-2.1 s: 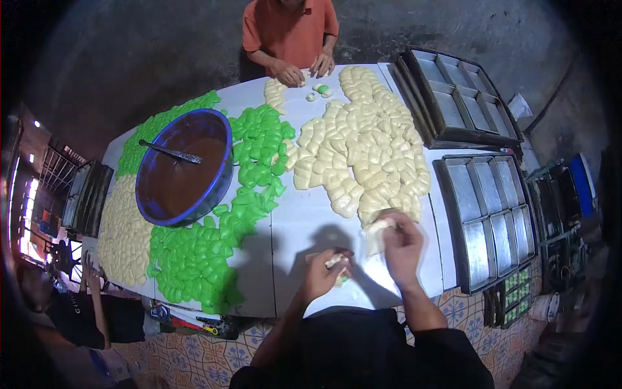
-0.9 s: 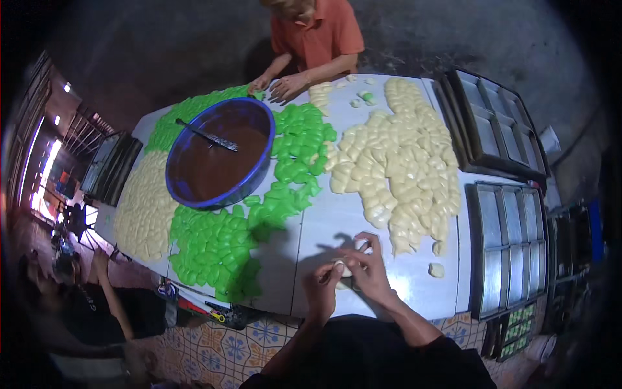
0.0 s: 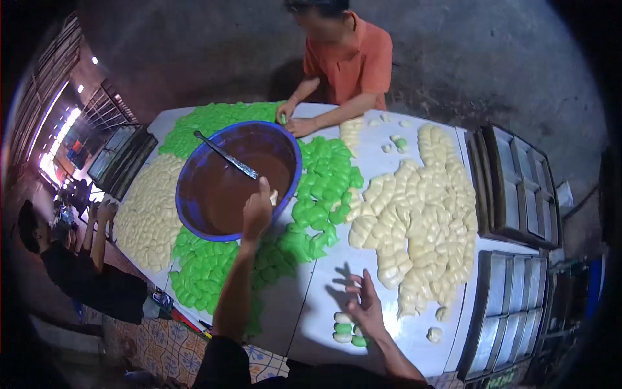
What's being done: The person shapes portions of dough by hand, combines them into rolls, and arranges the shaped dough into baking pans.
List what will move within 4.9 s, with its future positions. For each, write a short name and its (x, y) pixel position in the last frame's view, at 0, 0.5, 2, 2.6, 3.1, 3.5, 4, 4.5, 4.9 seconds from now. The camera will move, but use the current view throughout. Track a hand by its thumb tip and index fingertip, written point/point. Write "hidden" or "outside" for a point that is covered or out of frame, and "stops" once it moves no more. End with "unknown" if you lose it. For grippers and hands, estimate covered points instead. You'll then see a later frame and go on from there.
cream dough portion: (272, 197) (340, 308) (375, 339) stops
green dough portion: hidden hidden hidden (388, 289) (406, 327) stops
green dough portion: hidden hidden hidden hidden hidden (320, 266) (395, 302) (373, 297) (358, 293)
green dough portion: hidden hidden hidden hidden hidden hidden hidden (313, 271) (329, 323)
left hand: (273, 190)/(267, 185) (342, 314)/(342, 301) (315, 324)/(315, 321) (347, 309)/(332, 286) (319, 293)/(314, 282) (315, 270)/(314, 264) (320, 278)/(323, 271) (305, 285)/(302, 268) (302, 274)/(301, 257)
right hand: (346, 302)/(365, 268) (350, 321)/(350, 304) (315, 243)/(315, 230) (408, 283)/(407, 273) (410, 328)/(415, 315) (326, 269)/(315, 245) (400, 303)/(402, 298) (326, 287)/(323, 261) (334, 324)/(326, 314)

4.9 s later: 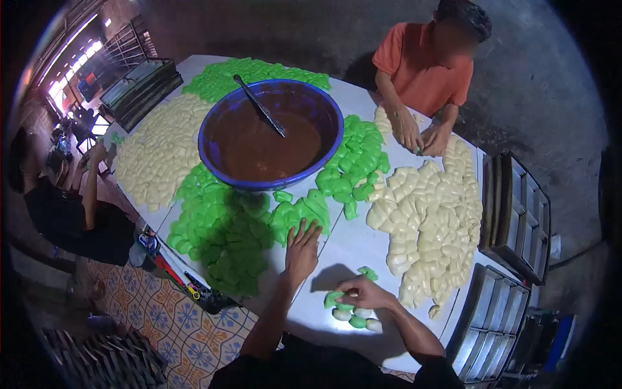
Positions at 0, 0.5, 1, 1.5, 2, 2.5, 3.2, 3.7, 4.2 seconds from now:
green dough portion: (335, 299) (334, 266) stops
green dough portion: hidden (322, 199) (408, 232) (385, 233) (364, 233) stops
green dough portion: hidden hidden hidden (324, 211) (384, 308) (384, 331) (368, 275) (350, 300) (357, 304)
left hand: (315, 244)/(319, 227) (323, 238)/(317, 219) (321, 234)/(314, 218) (303, 237)/(304, 230) (307, 238)/(307, 225) (318, 258)/(326, 243) (298, 276)/(298, 268) (353, 284)/(362, 270) (354, 304)/(356, 298)
right hand: (339, 301)/(332, 289) (322, 211)/(317, 198) (400, 234)/(406, 225) (325, 225)/(320, 209) (409, 303)/(387, 301) (406, 309)/(376, 317) (360, 278)/(365, 271) (374, 313)/(394, 290) (377, 300)/(373, 285)

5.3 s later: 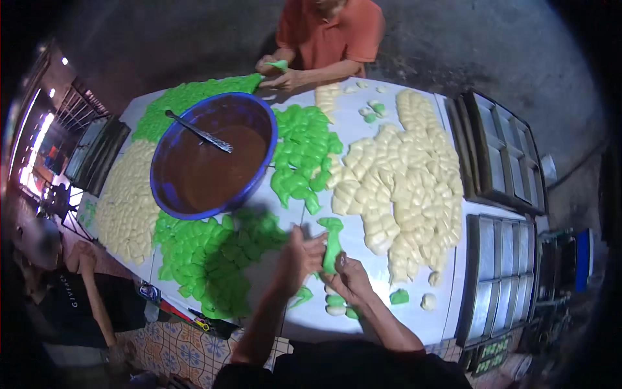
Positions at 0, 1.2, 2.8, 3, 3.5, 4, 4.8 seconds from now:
cream dough portion: (429, 301) (429, 301) (355, 304) (349, 303) (230, 185) (328, 258) (353, 302)
green dough portion: (332, 251) hidden hidden hidden hidden hidden (357, 292)
left hand: (299, 224)/(327, 234) (355, 305)/(353, 306) (354, 305)/(353, 295) (333, 298)/(346, 290) (234, 148)/(240, 176) (297, 240)/(326, 240) (358, 308)/(355, 294)
right hand: (338, 256)/(325, 249) (359, 317)/(359, 306) (357, 298)/(354, 286) (337, 308)/(336, 285) (345, 287)/(346, 241) (338, 263)/(333, 253) (359, 306)/(358, 285)

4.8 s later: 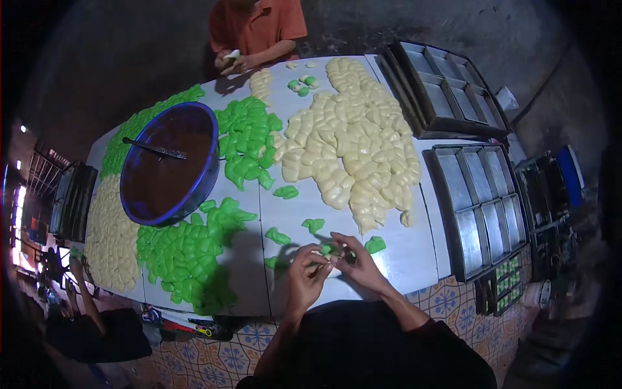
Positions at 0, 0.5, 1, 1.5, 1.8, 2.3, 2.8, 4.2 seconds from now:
cream dough portion: (326, 259) (342, 245) hidden hidden hidden hidden hidden hidden
left hand: (331, 263)/(323, 249) (329, 265)/(317, 237) (321, 279)/(312, 244) (319, 276)/(307, 244) (303, 283)/(284, 262) (278, 286)/(270, 279) (277, 276)/(270, 269) (293, 277)/(292, 273)
right hand: (330, 260)/(324, 240) (348, 259)/(338, 240) (358, 282)/(353, 260) (463, 268)/(483, 245) (393, 278)/(398, 242) (301, 266)/(297, 256) (467, 223)/(469, 214) (372, 250)/(375, 234)

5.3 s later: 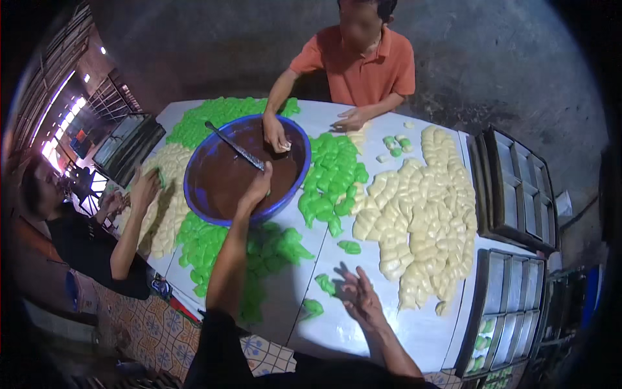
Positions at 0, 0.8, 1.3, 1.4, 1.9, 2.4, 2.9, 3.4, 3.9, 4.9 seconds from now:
cream dough portion: (442, 308) (442, 308) (442, 308) (442, 308) (442, 308) (360, 315) (344, 244) (291, 188) (352, 299) (368, 315)
green dough portion: hidden (350, 300) (360, 335) (359, 338) (367, 328) stops
left hand: (272, 164)/(277, 178) (344, 301)/(349, 292) (359, 329)/(358, 325) (359, 334)/(358, 324) (336, 320)/(336, 319) (362, 318)/(361, 309) (281, 221)/(337, 224) (275, 178)/(299, 191) (352, 307)/(350, 291) (335, 314)/(335, 304)
right hand: (366, 301)/(360, 267) (356, 315)/(358, 301) (366, 327)/(367, 316) (365, 329)/(369, 311) (432, 316)/(442, 307) (372, 309)/(367, 301) (373, 315)/(370, 271) (365, 291)/(368, 267) (360, 314)/(358, 301) (377, 320)/(372, 304)

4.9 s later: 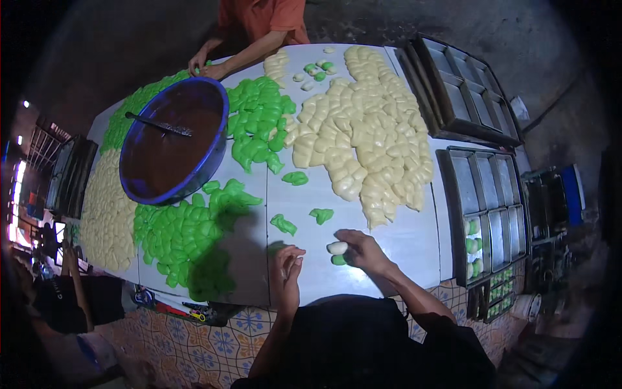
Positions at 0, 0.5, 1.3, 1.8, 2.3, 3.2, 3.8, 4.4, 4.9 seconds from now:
cream dough portion: (337, 248) hidden hidden hidden hidden (335, 250) hidden hidden (466, 183)
green dough portion: (339, 260) (339, 260) (339, 260) (339, 260) (339, 260) (339, 260) (333, 260) (415, 222) (465, 192)
green dough portion: (322, 215) (300, 234) (249, 157) (205, 146) (304, 231) (334, 234) (332, 249) (456, 178) (462, 179)
green dough portion: (279, 253) (279, 253) (279, 253) (279, 253) (282, 255) (287, 258) (257, 263) (288, 256) (292, 262)
left hand: (300, 258)/(295, 247) (297, 253)/(291, 241) (205, 150)/(245, 146) (184, 138)/(214, 150) (309, 242)/(299, 224) (299, 257)/(283, 243) (252, 259)/(255, 252) (274, 238)/(281, 235) (288, 242)/(287, 223)
right hand: (349, 250)/(337, 234) (305, 241)/(300, 228) (333, 239)/(317, 196) (308, 219)/(308, 192) (320, 246)/(313, 230) (337, 244)/(326, 230) (331, 269)/(323, 250) (453, 174)/(465, 171) (464, 187)/(464, 183)

